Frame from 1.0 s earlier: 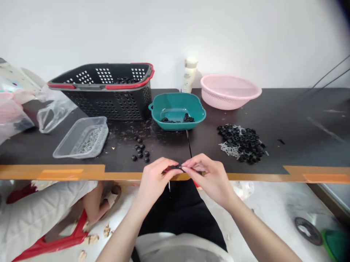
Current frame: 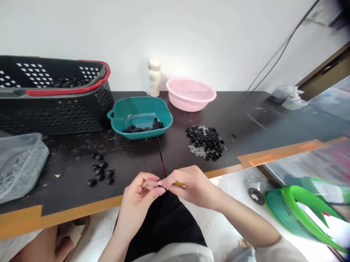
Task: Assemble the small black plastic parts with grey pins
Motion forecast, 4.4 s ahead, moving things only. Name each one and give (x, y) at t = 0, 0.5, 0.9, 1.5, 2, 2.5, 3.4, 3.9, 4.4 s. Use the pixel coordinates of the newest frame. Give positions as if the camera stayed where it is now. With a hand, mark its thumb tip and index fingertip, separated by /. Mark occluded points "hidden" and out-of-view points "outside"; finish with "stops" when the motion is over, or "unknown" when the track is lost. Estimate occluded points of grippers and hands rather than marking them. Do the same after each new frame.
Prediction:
small black plastic part: (148, 185) (147, 181) (146, 178) (135, 191) (130, 190) (128, 194) (123, 208) (129, 207) (137, 205)
round black plastic cap: hidden hidden hidden (145, 176) (134, 185) (130, 192) (124, 205) (129, 205) (137, 205)
left hand: (163, 187)/(158, 181) (153, 179)/(160, 175) (146, 180)/(146, 166) (140, 189)/(135, 192) (134, 189)/(130, 192) (132, 193)/(126, 199) (122, 223)/(126, 215) (131, 217)/(135, 214) (126, 202)/(139, 217)
right hand: (165, 187)/(164, 194) (189, 126)/(189, 126) (180, 127)/(177, 129) (148, 174)/(149, 177) (136, 183)/(143, 190) (134, 193)/(138, 195) (124, 211)/(127, 204) (137, 211)/(127, 209) (140, 210)/(127, 195)

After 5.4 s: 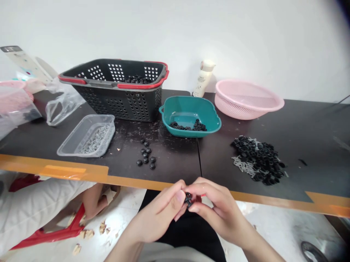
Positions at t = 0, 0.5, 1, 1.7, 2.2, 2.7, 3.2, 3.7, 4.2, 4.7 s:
small black plastic part: (188, 199) (186, 193) (187, 194) (189, 198) (188, 188) (191, 202) (187, 193) hidden hidden hidden
round black plastic cap: (188, 199) (186, 193) (187, 194) (189, 198) (188, 188) (191, 202) (187, 193) hidden hidden hidden
left hand: (184, 192)/(186, 216) (181, 185)/(184, 207) (183, 184)/(182, 212) (182, 191)/(189, 196) (186, 180)/(184, 204) (188, 188)/(175, 217) (183, 188)/(184, 194) (155, 178)/(156, 176) (148, 168)/(149, 166) (162, 179)/(163, 172)
right hand: (188, 205)/(180, 196) (186, 197)/(180, 192) (187, 199)/(182, 193) (188, 201)/(182, 192) (188, 190)/(185, 186) (183, 206)/(190, 211) (183, 198)/(188, 209) (188, 159)/(184, 161) (170, 122)/(169, 120) (173, 111)/(173, 109)

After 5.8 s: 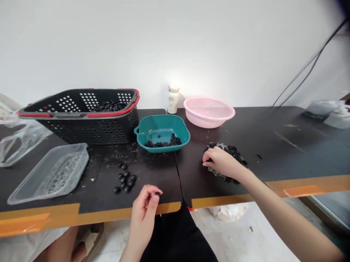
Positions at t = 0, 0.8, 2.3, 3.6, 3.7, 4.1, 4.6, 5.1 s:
small black plastic part: (157, 194) (152, 199) (155, 207) (151, 209) (151, 209) (156, 210) (158, 211) (156, 207)
round black plastic cap: hidden hidden (207, 150) (153, 206) (152, 207) (159, 207) (163, 207) (159, 206)
left hand: (156, 191)/(159, 196) (149, 198)/(155, 195) (151, 208)/(160, 204) (147, 209)/(152, 204) (147, 209)/(151, 205) (152, 210)/(154, 209) (154, 211)/(155, 212) (151, 208)/(153, 211)
right hand: (206, 161)/(205, 164) (168, 191)/(166, 191) (206, 150)/(206, 151) (156, 213)/(149, 199) (155, 216)/(144, 205) (162, 214)/(164, 199) (165, 214)/(173, 202) (162, 211)/(168, 202)

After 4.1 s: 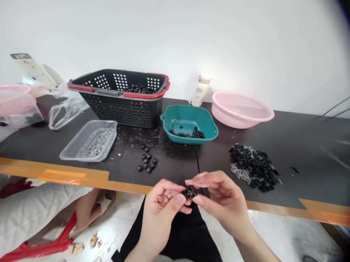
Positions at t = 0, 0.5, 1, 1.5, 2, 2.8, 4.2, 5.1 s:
small black plastic part: (186, 194) (190, 195) (187, 191) (183, 194) (180, 205) (184, 217) (183, 211) (163, 186)
round black plastic cap: (191, 191) (196, 193) (190, 190) (184, 194) (180, 205) (184, 217) (183, 211) (163, 186)
left hand: (183, 192)/(183, 192) (188, 194)/(185, 195) (184, 191)/(182, 194) (183, 196)/(170, 193) (187, 227)/(174, 195) (190, 232)/(187, 203) (187, 223)/(189, 202) (163, 191)/(166, 186)
right hand: (192, 199)/(198, 185) (198, 199)/(207, 191) (192, 196)/(201, 190) (186, 201)/(185, 188) (183, 213)/(179, 197) (188, 226)/(177, 224) (184, 216)/(175, 221) (180, 199)/(177, 199)

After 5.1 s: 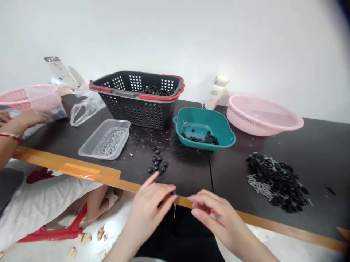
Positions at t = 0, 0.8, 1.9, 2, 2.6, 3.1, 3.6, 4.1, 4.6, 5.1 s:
bunch of round black assembled parts: (157, 163) (154, 167) (134, 85) (130, 70) hidden hidden hidden hidden hidden hidden
small black plastic part: hidden hidden hidden hidden hidden hidden (197, 127) (194, 148) (190, 174) hidden
left hand: (173, 198)/(177, 192) (149, 204)/(151, 204) (129, 131)/(144, 141) (131, 59)/(139, 47) (180, 183)/(185, 172) (177, 181)/(180, 175) (173, 179)/(177, 171) (201, 184)/(202, 196) (190, 175)/(190, 175) (191, 178)/(193, 181)
right hand: (193, 209)/(188, 208) (140, 186)/(152, 146) (115, 148)/(101, 150) (125, 44)/(116, 60) (198, 166)/(194, 168) (222, 124)/(218, 123) (199, 131)/(196, 130) (198, 193)/(195, 192) (252, 171)/(249, 173) (254, 174)/(252, 178)

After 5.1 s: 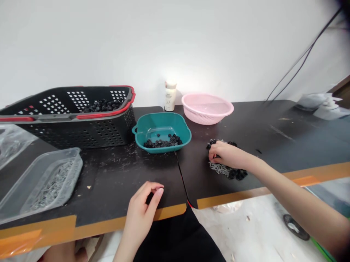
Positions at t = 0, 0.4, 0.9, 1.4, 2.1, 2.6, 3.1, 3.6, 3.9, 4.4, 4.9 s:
small black plastic part: hidden hidden hidden (156, 190) (158, 199) (156, 194) (157, 194) (168, 192) (168, 191) (167, 199) (168, 208)
small grey pin: hidden hidden hidden (173, 182) (159, 198) (159, 195) (160, 193) hidden hidden hidden hidden
round black plastic cap: hidden hidden hidden hidden hidden (213, 144) (202, 148) (175, 181) (171, 186) (168, 198) (169, 208)
left hand: (160, 189)/(164, 190) (160, 189)/(163, 191) (161, 189)/(164, 192) (155, 192)/(156, 187) (159, 198)/(157, 198) (153, 195)/(156, 189) (156, 197)/(156, 193) (168, 194)/(171, 188) (169, 195)/(170, 188) (172, 202)/(165, 199) (175, 216)/(169, 195)
right hand: (213, 159)/(212, 164) (215, 161)/(214, 166) (205, 161)/(204, 163) (174, 181)/(172, 181) (161, 201)/(156, 199) (208, 145)/(210, 144) (202, 148)/(198, 146) (177, 178)/(170, 178) (172, 180)/(167, 181) (168, 193)/(164, 195) (171, 204)/(167, 212)

